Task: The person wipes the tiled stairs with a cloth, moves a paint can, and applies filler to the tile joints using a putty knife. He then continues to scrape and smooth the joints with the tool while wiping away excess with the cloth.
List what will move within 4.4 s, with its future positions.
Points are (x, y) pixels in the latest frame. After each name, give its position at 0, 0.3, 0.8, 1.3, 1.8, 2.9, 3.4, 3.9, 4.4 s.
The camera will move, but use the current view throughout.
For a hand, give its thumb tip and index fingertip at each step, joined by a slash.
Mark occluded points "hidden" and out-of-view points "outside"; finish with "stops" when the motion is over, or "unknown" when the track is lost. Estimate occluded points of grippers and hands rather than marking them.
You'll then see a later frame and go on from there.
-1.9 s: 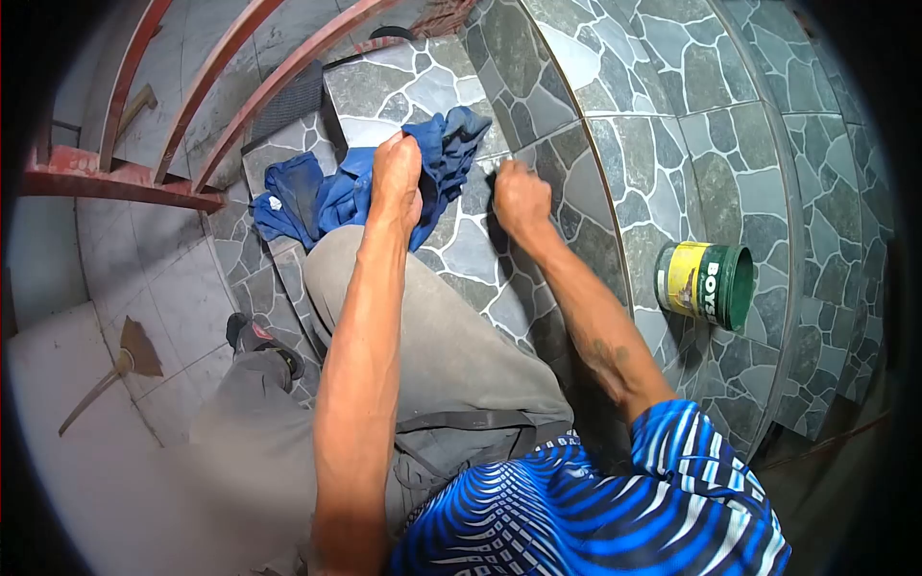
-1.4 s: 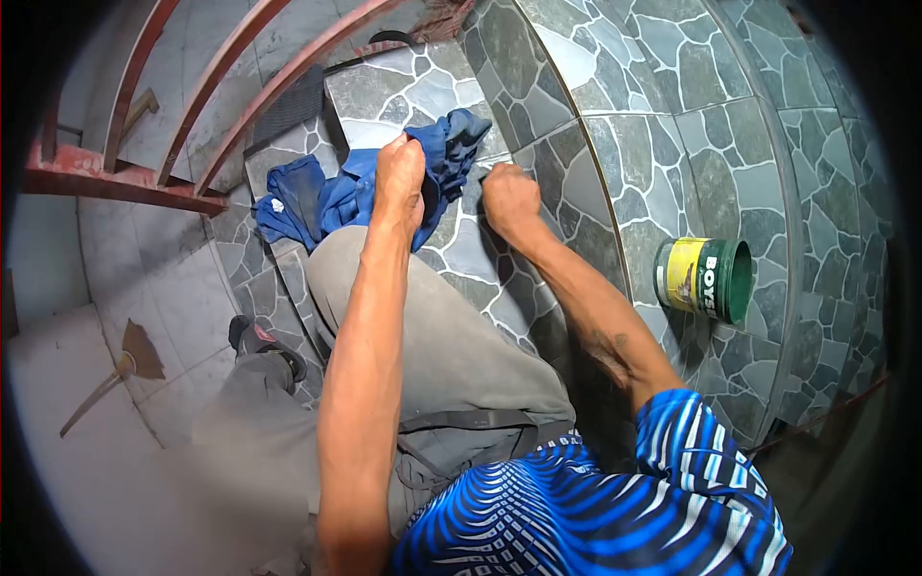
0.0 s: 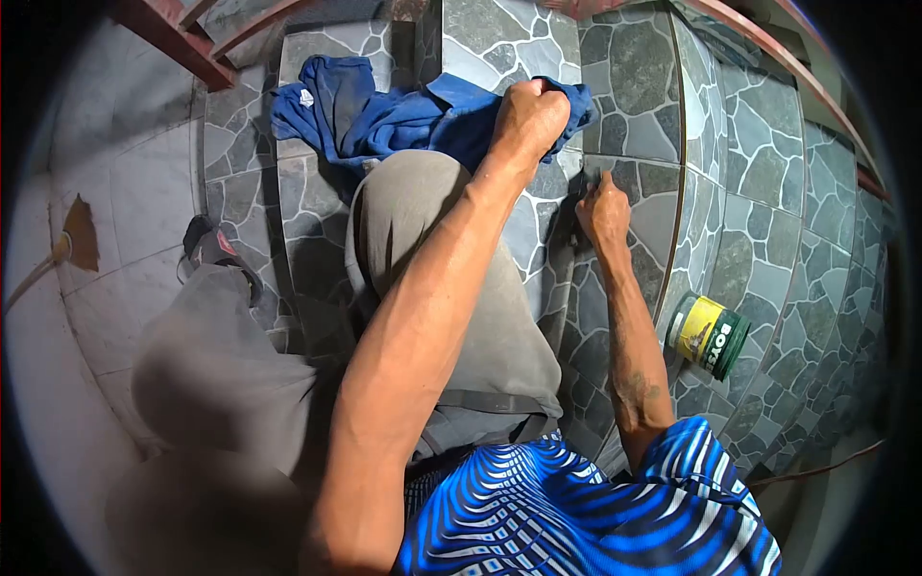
blue cloth: (418, 118) (416, 116) (425, 120) (455, 112) (421, 117) (410, 119) stops
flat metal putty knife: (585, 189) (584, 180) (564, 173) (570, 181) (581, 175) (580, 181) (593, 191) (572, 191) (574, 187)
left hand: (555, 104)/(572, 108) (556, 101)/(574, 103) (561, 107)/(576, 113) (569, 106)/(593, 106) (569, 101)/(574, 114) (558, 103)/(574, 109) (556, 96)/(571, 100) (570, 100)/(573, 110) (565, 95)/(570, 102)
right hand: (584, 196)/(598, 181) (585, 185)/(596, 174) (575, 180)/(582, 169) (583, 189)/(588, 182) (580, 191)/(593, 177) (582, 192)/(595, 175) (599, 202)/(607, 190) (581, 200)/(588, 188) (579, 201)/(590, 184)

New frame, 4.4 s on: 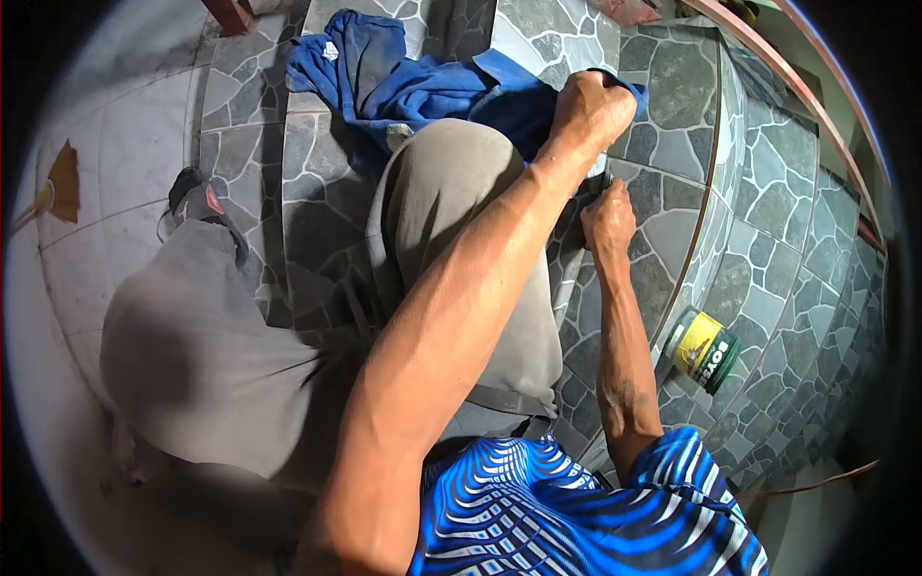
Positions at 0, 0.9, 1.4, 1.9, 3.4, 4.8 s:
blue cloth: (447, 86) (491, 85) (530, 95) (512, 86) (547, 78) (549, 107)
flat metal putty knife: (595, 187) (597, 176) (578, 181) (578, 178) (550, 178) (624, 192)
left hand: (618, 98)/(619, 106) (607, 63)/(628, 64) (628, 77)/(647, 78) (602, 57)/(624, 58) (571, 43)/(599, 37) (633, 146)/(633, 144)
right hand: (598, 203)/(611, 187) (602, 170)/(608, 165) (585, 197)/(591, 181) (586, 197)/(593, 176) (562, 193)/(563, 180) (645, 180)/(632, 183)

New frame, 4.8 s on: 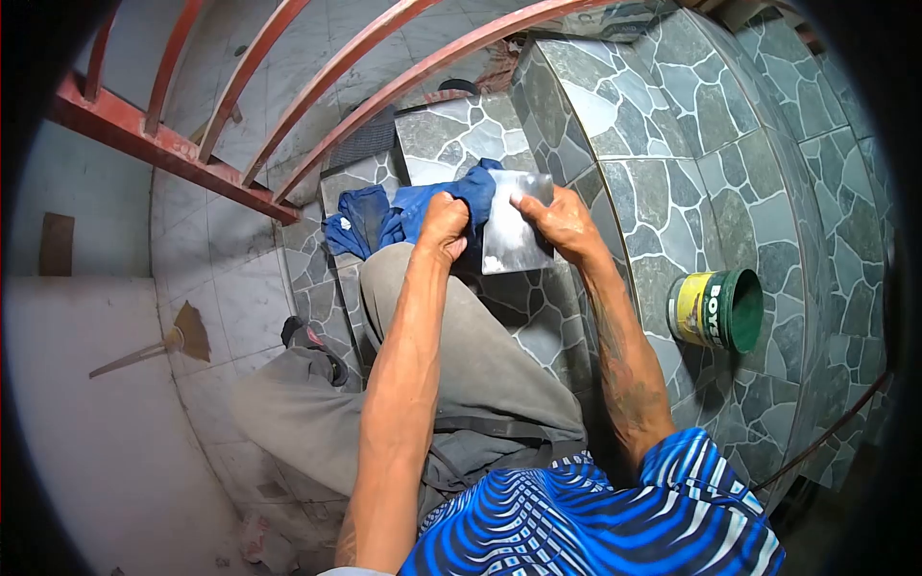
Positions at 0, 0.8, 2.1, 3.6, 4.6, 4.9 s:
blue cloth: (413, 210) (444, 200) (456, 216) (472, 220) (469, 226) (466, 211)
flat metal putty knife: (516, 222) (658, 351) (814, 288) stops
left hand: (488, 190)/(495, 187) (504, 175)/(515, 173) (535, 264)/(527, 268) (552, 282)/(546, 286) (554, 302)/(541, 302) (553, 233)/(537, 236)
right hand: (517, 203)/(527, 211) (659, 346)/(662, 332) (822, 279)/(821, 271) stops

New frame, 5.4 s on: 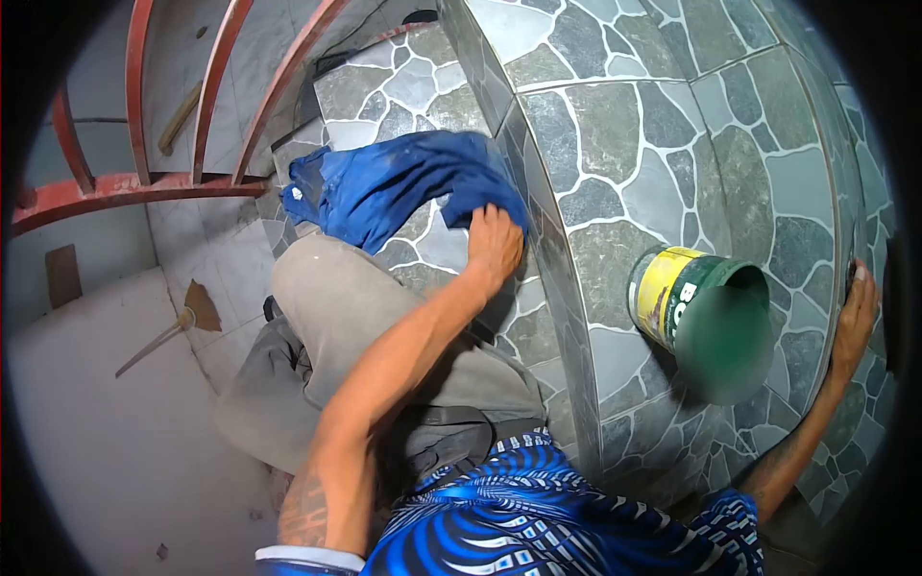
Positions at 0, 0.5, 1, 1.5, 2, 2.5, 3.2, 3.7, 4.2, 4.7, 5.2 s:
blue cloth: (401, 179) (380, 159) (399, 176) (395, 187) (392, 182) (388, 187) (388, 179) (396, 182) (392, 180) (391, 181) (368, 174)
left hand: (512, 233)/(502, 233) (459, 168)/(445, 172) (509, 238)/(496, 231) (512, 245)/(503, 239) (505, 244)/(498, 234) (489, 229)/(469, 230) (479, 198)/(461, 195) (491, 252)/(480, 223) (500, 225)/(480, 201) (512, 243)/(491, 219) (454, 193)/(443, 181)

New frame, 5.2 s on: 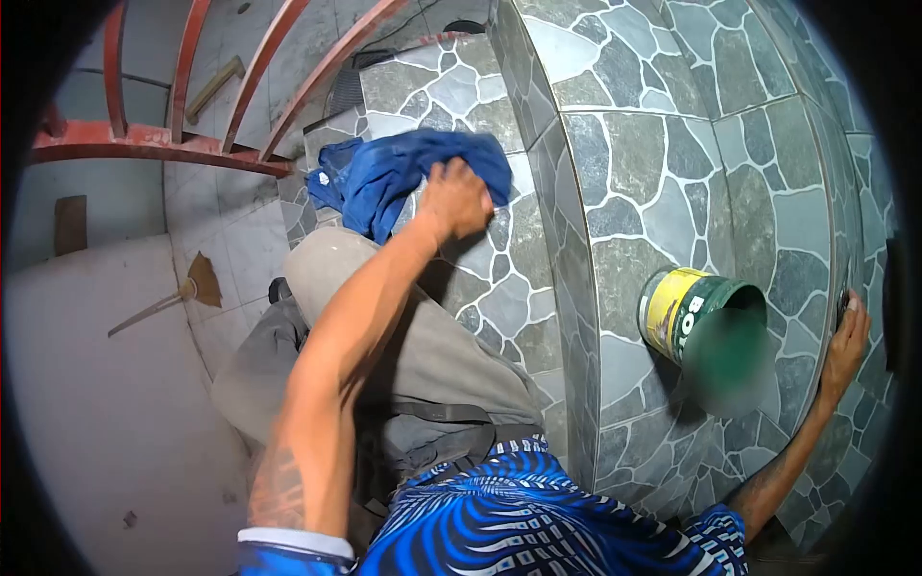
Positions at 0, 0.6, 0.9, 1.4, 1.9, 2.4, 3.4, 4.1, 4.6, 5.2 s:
blue cloth: (403, 167) (404, 153) (382, 149) (373, 143) (421, 129) (425, 133) (405, 160) (402, 147) (396, 138) (393, 141)
flat metal putty knife: (844, 305) (844, 309) (849, 345) (646, 435) (646, 424) (646, 430) hidden (797, 426) (841, 299) hidden
left hand: (484, 197)/(473, 185) (488, 182)/(490, 164) (427, 178)/(450, 167) (420, 172)/(432, 162) (465, 165)/(476, 157) (430, 178)/(439, 162) (411, 169)/(412, 162) (443, 168)/(442, 157) (445, 165)/(445, 152) (442, 159)/(447, 145)
right hand: (852, 306)/(853, 291) (855, 309)/(854, 295) (860, 341)/(865, 327) (655, 435)/(665, 430) (639, 425)/(655, 421) (645, 430)/(661, 423) (670, 433)/(684, 434) (792, 414)/(811, 419) (818, 336)/(841, 304) (461, 283)/(464, 270)

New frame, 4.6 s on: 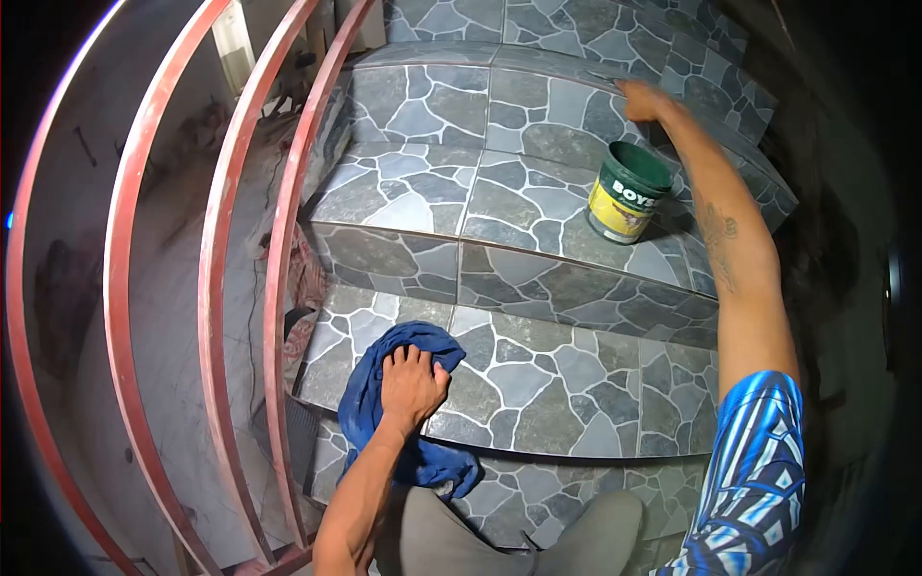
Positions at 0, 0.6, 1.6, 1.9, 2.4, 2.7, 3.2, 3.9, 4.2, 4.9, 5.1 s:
blue cloth: (389, 396) (386, 405) (356, 413) (347, 414) stops
flat metal putty knife: (611, 84) hidden (430, 373) (437, 363) (437, 367) (436, 374) (437, 365) (436, 355) (440, 351) stops
left hand: (439, 366)/(426, 363) (431, 368)/(418, 362) (361, 358)/(351, 353) (360, 355)/(351, 351) (357, 346)/(348, 342) stops
right hand: (634, 106)/(613, 85) (602, 270)/(599, 253) (451, 383)/(435, 370) (456, 369)/(439, 358) (452, 370)/(437, 359) (448, 367)/(435, 359) (455, 368)/(437, 354) (449, 354)/(436, 347) (455, 344)/(434, 331) stops

